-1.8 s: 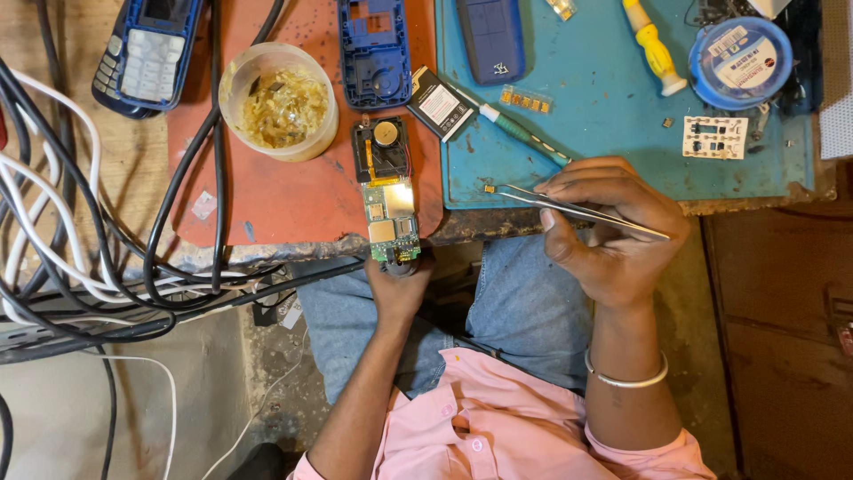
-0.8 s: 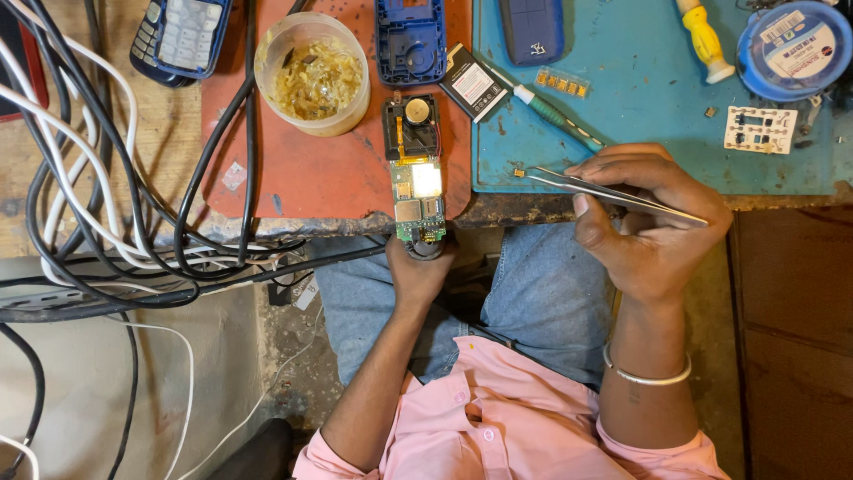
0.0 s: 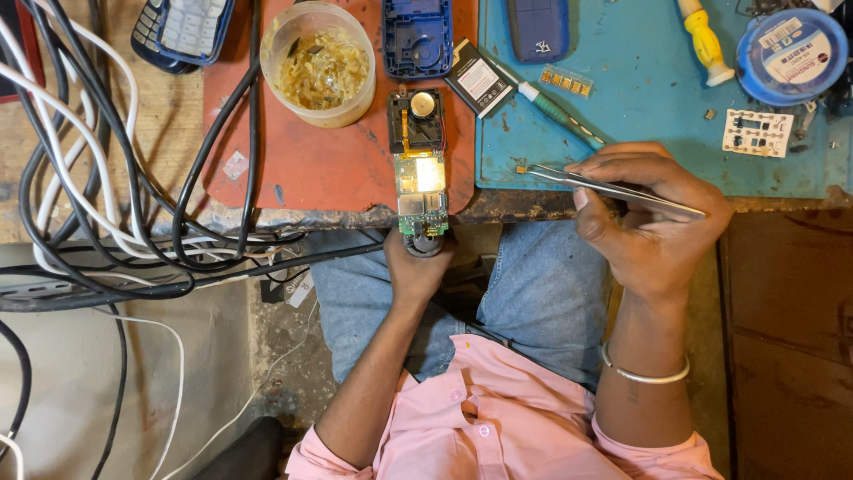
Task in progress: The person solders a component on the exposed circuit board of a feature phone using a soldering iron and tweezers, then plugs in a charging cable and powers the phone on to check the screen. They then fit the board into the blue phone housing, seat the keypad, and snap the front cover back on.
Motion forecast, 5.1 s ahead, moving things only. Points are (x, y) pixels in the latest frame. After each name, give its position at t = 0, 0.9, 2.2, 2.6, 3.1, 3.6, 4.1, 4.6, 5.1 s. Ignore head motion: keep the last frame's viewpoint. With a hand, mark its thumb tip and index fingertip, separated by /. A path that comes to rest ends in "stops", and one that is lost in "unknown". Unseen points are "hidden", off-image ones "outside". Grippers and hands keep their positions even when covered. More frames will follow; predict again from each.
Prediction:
metal tweezers: (618, 191) (615, 198) (580, 234) (510, 275) (518, 273) (523, 272) (542, 267) (529, 273) (552, 263)
tiny gold component: (521, 169) (521, 177) (499, 184) stops
right hand: (575, 191)/(594, 178) (574, 202)/(595, 177) (543, 227)/(561, 211) (483, 260)/(494, 256) (492, 261)/(502, 257) (493, 259)/(504, 254) (508, 256)/(522, 255) (497, 262)/(506, 259) (516, 261)/(529, 251)

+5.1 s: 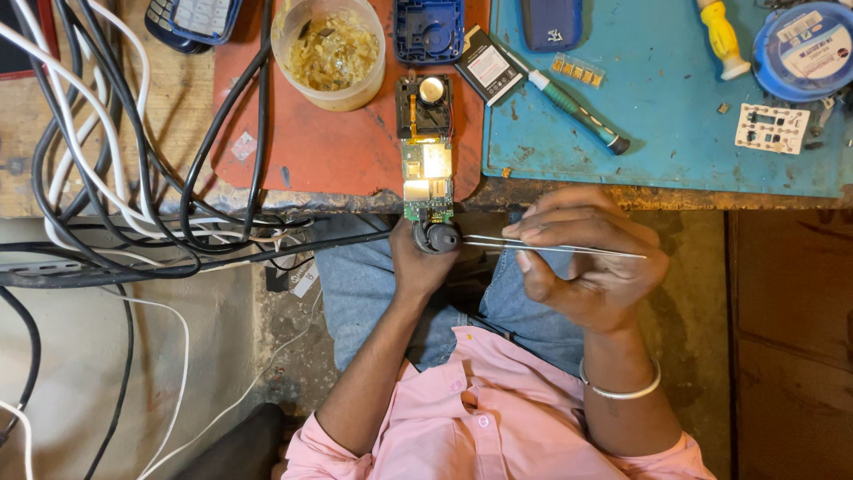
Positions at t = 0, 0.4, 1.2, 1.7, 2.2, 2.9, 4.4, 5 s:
metal tweezers: (556, 248) (544, 252) (613, 227) (606, 159) (545, 164) (548, 165) (607, 171) (600, 172)
right hand: (520, 245)/(534, 235) (511, 243)/(522, 236) (569, 220)/(589, 206) (571, 161)/(579, 145) (493, 178)/(523, 165) (500, 180)/(529, 163) (561, 183)/(581, 158) (553, 183)/(571, 166)

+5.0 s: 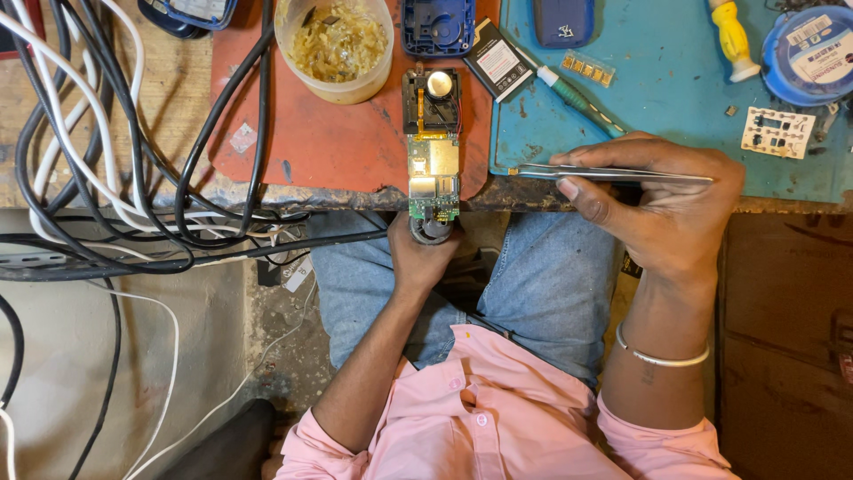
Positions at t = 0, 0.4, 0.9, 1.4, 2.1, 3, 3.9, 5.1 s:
metal tweezers: (617, 175) (618, 176) (543, 242) (529, 238) (523, 243) (516, 244) stops
tiny gold component: (513, 171) (514, 170) (449, 219) (440, 217) (434, 220) stops
right hand: (568, 185)/(586, 168) (569, 183)/(588, 168) (501, 231)/(514, 220) (480, 220)/(496, 217) (474, 225)/(489, 219) (468, 224)/(481, 221) stops

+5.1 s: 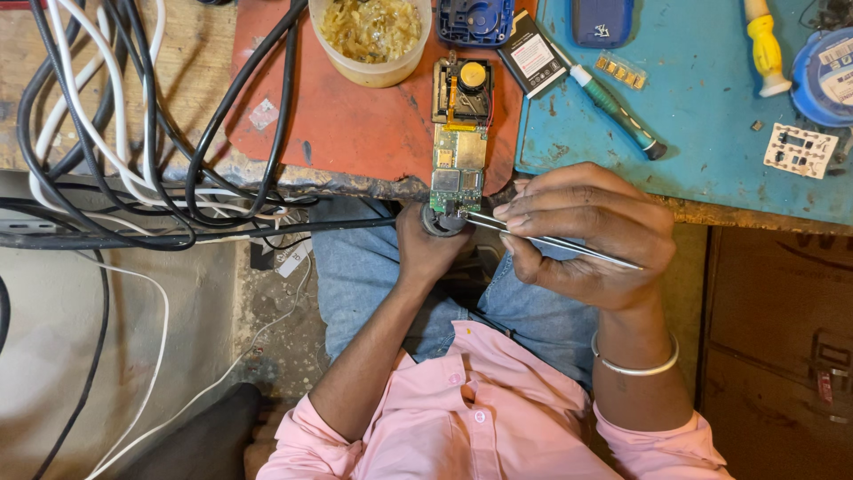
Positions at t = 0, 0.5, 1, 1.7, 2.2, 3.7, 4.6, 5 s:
metal tweezers: (554, 241) (553, 249) (551, 251) (552, 246) (552, 246) (538, 244) (552, 175) (560, 174)
hot air soldering gun: (444, 220) (443, 220) (443, 219) (443, 221) (401, 237) (353, 218) (440, 232) (442, 225)
left hand: (473, 222)/(459, 215) (473, 220)/(458, 215) (472, 221)/(458, 214) (472, 221)/(459, 214) (444, 223)/(427, 209) (434, 202)/(435, 201) (474, 226)/(456, 211) (473, 219)/(455, 205)
right hand: (505, 217)/(521, 215) (503, 223)/(518, 217) (500, 224)/(514, 218) (504, 215)/(517, 216) (505, 217)/(518, 214) (490, 216)/(505, 217) (489, 176)/(509, 163) (490, 192)/(512, 178)

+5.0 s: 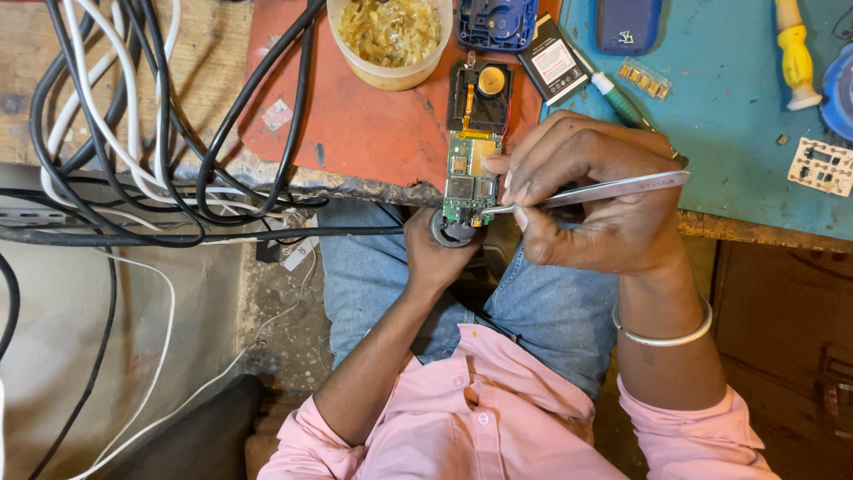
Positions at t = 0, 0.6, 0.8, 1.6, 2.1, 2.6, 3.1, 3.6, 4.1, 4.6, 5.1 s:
metal tweezers: (585, 195) (570, 217) (566, 219) (566, 219) (567, 217) (575, 211) (576, 211) (571, 219) (575, 217) stops
right hand: (510, 210)/(534, 195) (497, 229)/(524, 216) (497, 230)/(522, 219) (497, 230)/(519, 216) (498, 230)/(521, 217) (498, 219)/(527, 209) (498, 219)/(527, 209) (500, 228)/(522, 217) (502, 226)/(524, 215) stops

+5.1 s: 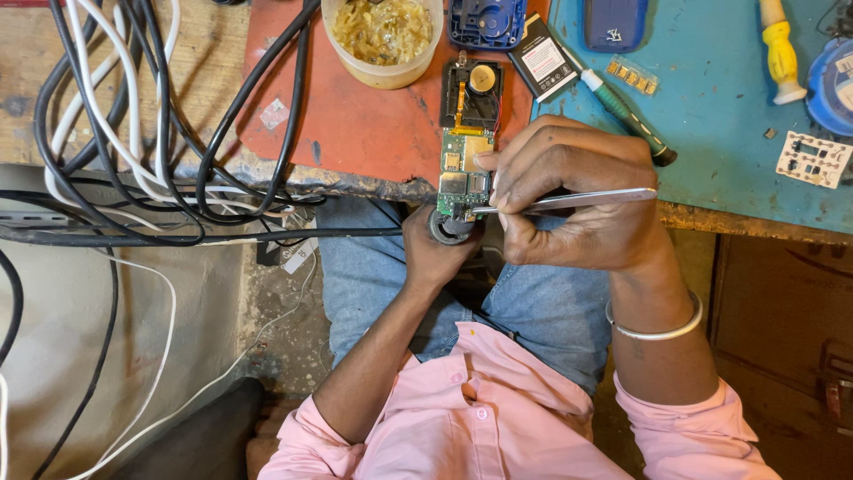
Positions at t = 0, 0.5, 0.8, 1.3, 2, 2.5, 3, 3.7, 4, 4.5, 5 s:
metal tweezers: (562, 201) (566, 195) (566, 192) (567, 192) (563, 190) (566, 190) (576, 192) (577, 185) stops
hot air soldering gun: (450, 228) (378, 255) (405, 261) (372, 259) (363, 250) (343, 255) (3, 197) hidden hidden hidden hidden
left hand: (484, 224)/(466, 211) (452, 228)/(439, 227) (476, 229)/(454, 226) (454, 224)/(439, 218) (446, 221)/(436, 219) (420, 238)/(398, 227) (132, 251)/(73, 187) (57, 184)/outside (55, 203)/outside (103, 206)/(42, 208) (126, 215)/(73, 218)
right hand: (487, 215)/(516, 201) (492, 215)/(519, 200) (493, 216)/(519, 200) (492, 215)/(517, 199) (488, 208)/(514, 195) (494, 218)/(520, 198) (508, 219)/(535, 202) (511, 208)/(536, 193) (507, 209)/(534, 193) (515, 213)/(541, 200) (511, 206)/(538, 192)

